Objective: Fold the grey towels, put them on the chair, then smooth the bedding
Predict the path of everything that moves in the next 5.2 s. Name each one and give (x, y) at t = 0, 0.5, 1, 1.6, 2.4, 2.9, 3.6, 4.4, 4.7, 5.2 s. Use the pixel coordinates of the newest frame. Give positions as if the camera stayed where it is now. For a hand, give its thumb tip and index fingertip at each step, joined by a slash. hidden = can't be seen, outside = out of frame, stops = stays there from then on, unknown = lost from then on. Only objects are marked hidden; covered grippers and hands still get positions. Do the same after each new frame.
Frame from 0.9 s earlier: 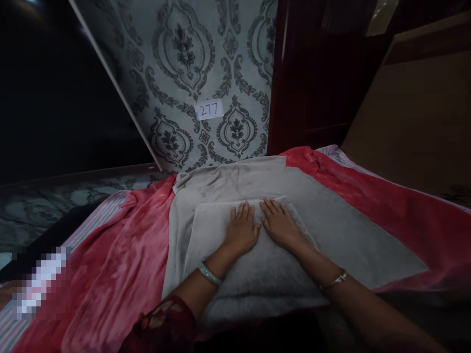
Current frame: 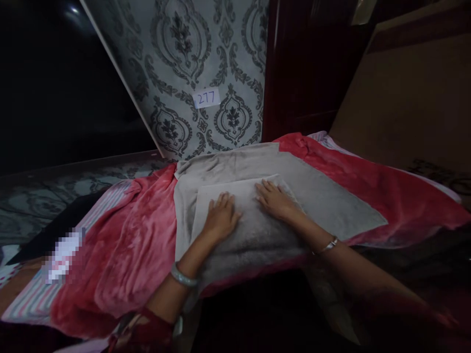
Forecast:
small grey towel: (247, 221) (247, 221) (247, 221) (242, 213) (242, 181) (238, 209) stops
left hand: (237, 213)/(232, 198) (250, 236)/(243, 214) (209, 253)/(210, 228) (191, 242)/(203, 227) (178, 159)/(180, 160) (201, 190)/(196, 192) (244, 195)/(237, 184) (205, 205)/(198, 194) (229, 221)/(223, 207) (228, 222)/(221, 206)
right hand: (258, 199)/(256, 187) (259, 218)/(255, 204) (260, 222)/(257, 207) (303, 233)/(294, 209) (305, 143)/(302, 144) (272, 179)/(270, 179) (250, 192)/(252, 180) stops

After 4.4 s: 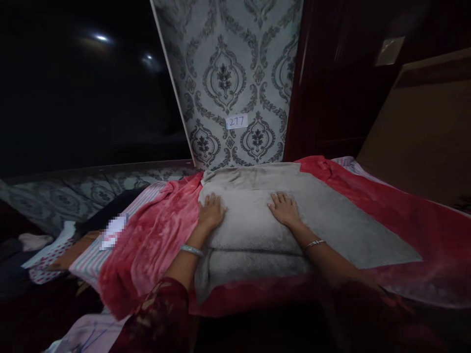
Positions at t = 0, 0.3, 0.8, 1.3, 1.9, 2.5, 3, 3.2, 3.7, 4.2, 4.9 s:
left hand: (226, 209)/(221, 199) (246, 227)/(241, 213) (246, 227)/(240, 213) (243, 226)/(240, 212) (240, 223)/(238, 210) (237, 226)/(236, 212) (241, 223)/(236, 212) (257, 225)/(253, 212) (258, 236)/(249, 218) (237, 213)/(235, 203) (255, 200)/(253, 192)
right hand: (270, 204)/(273, 195) (270, 204)/(273, 195) (270, 204)/(272, 194) (269, 203)/(272, 193) (267, 200)/(271, 191) (271, 203)/(270, 194) (282, 206)/(283, 196) (285, 219)/(284, 207) (281, 227)/(280, 215) (278, 209)/(277, 197) (267, 202)/(267, 193)

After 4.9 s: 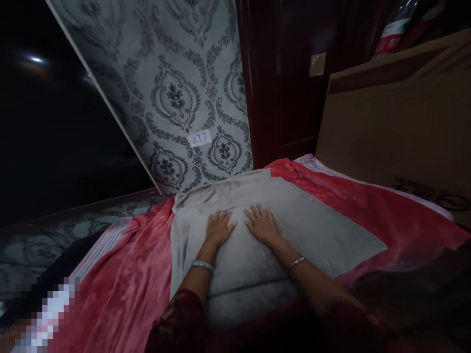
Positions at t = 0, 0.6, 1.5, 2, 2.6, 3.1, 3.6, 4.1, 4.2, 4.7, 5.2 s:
left hand: (234, 223)/(231, 212) (234, 244)/(229, 228) (206, 254)/(200, 242) (243, 224)/(239, 212) (201, 233)/(197, 224) unknown
right hand: (247, 222)/(245, 211) (250, 224)/(249, 212) (262, 239)/(257, 226) (248, 220)/(248, 209) (249, 218)/(248, 208) (257, 245)/(253, 230) (255, 244)/(252, 229) (261, 212)/(254, 198) (261, 213)/(253, 200) (269, 202)/(264, 195) (262, 206)/(256, 202)

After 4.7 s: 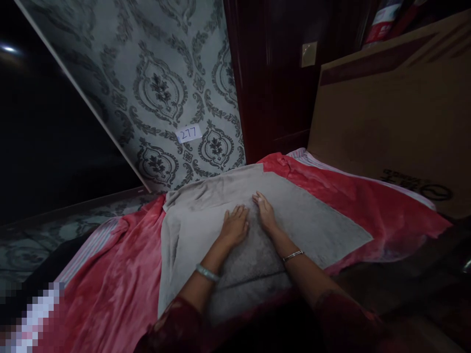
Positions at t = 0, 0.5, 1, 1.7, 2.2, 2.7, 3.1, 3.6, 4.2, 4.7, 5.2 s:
left hand: (245, 223)/(248, 209) (246, 216)/(241, 205) (199, 231)/(193, 222) (252, 256)/(243, 237) (194, 264)/(191, 249) (236, 225)/(232, 213) (195, 228)/(192, 219) (233, 271)/(229, 248) (196, 292)/(203, 264) (179, 283)/(197, 260) (217, 274)/(225, 252)
right hand: (260, 198)/(255, 191) (253, 202)/(247, 198) (252, 200)/(247, 199) (263, 211)/(255, 209) (262, 208)/(253, 207) (244, 220)/(242, 209) (244, 220)/(241, 210) (245, 219)/(243, 209) (266, 246)/(262, 232) (289, 262)/(268, 241) (287, 232)/(275, 220)

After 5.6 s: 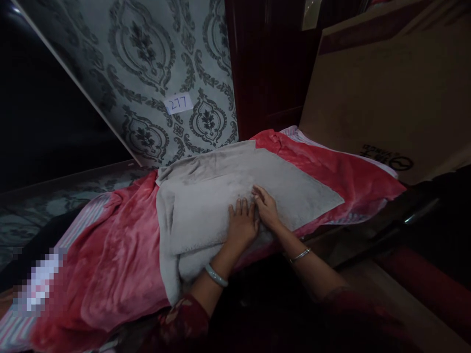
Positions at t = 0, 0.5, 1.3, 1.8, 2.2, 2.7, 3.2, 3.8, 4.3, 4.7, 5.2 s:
left hand: (259, 220)/(254, 204) (197, 235)/(189, 220) (213, 192)/(208, 185) (184, 199)/(178, 193) (211, 229)/(208, 213) (180, 242)/(175, 229) (187, 240)/(186, 227) (186, 238)/(186, 226) (224, 227)/(218, 210) (228, 228)/(222, 211) (228, 228)/(222, 211)
right hand: (254, 197)/(252, 187) (256, 195)/(250, 190) (232, 186)/(231, 179) (233, 186)/(232, 179) (233, 186)/(232, 179) (253, 189)/(255, 179) (253, 191)/(255, 195) (256, 198)/(256, 189) (241, 215)/(240, 198) (242, 222)/(239, 206) (259, 235)/(258, 214)

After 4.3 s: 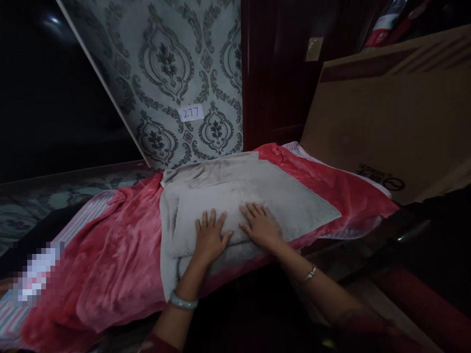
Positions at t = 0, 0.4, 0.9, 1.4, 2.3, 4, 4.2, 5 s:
left hand: (226, 231)/(221, 214) (230, 232)/(224, 215) (230, 232)/(225, 215) (246, 232)/(245, 216) (221, 208)/(219, 196) (187, 198)/(186, 201) (188, 206)/(187, 208) (185, 217)/(183, 209)
right hand: (243, 220)/(243, 204) (243, 227)/(241, 212) (259, 241)/(260, 220) (274, 211)/(271, 195) (241, 186)/(241, 176) (250, 187)/(256, 182) (250, 187)/(256, 182) (258, 194)/(258, 195)

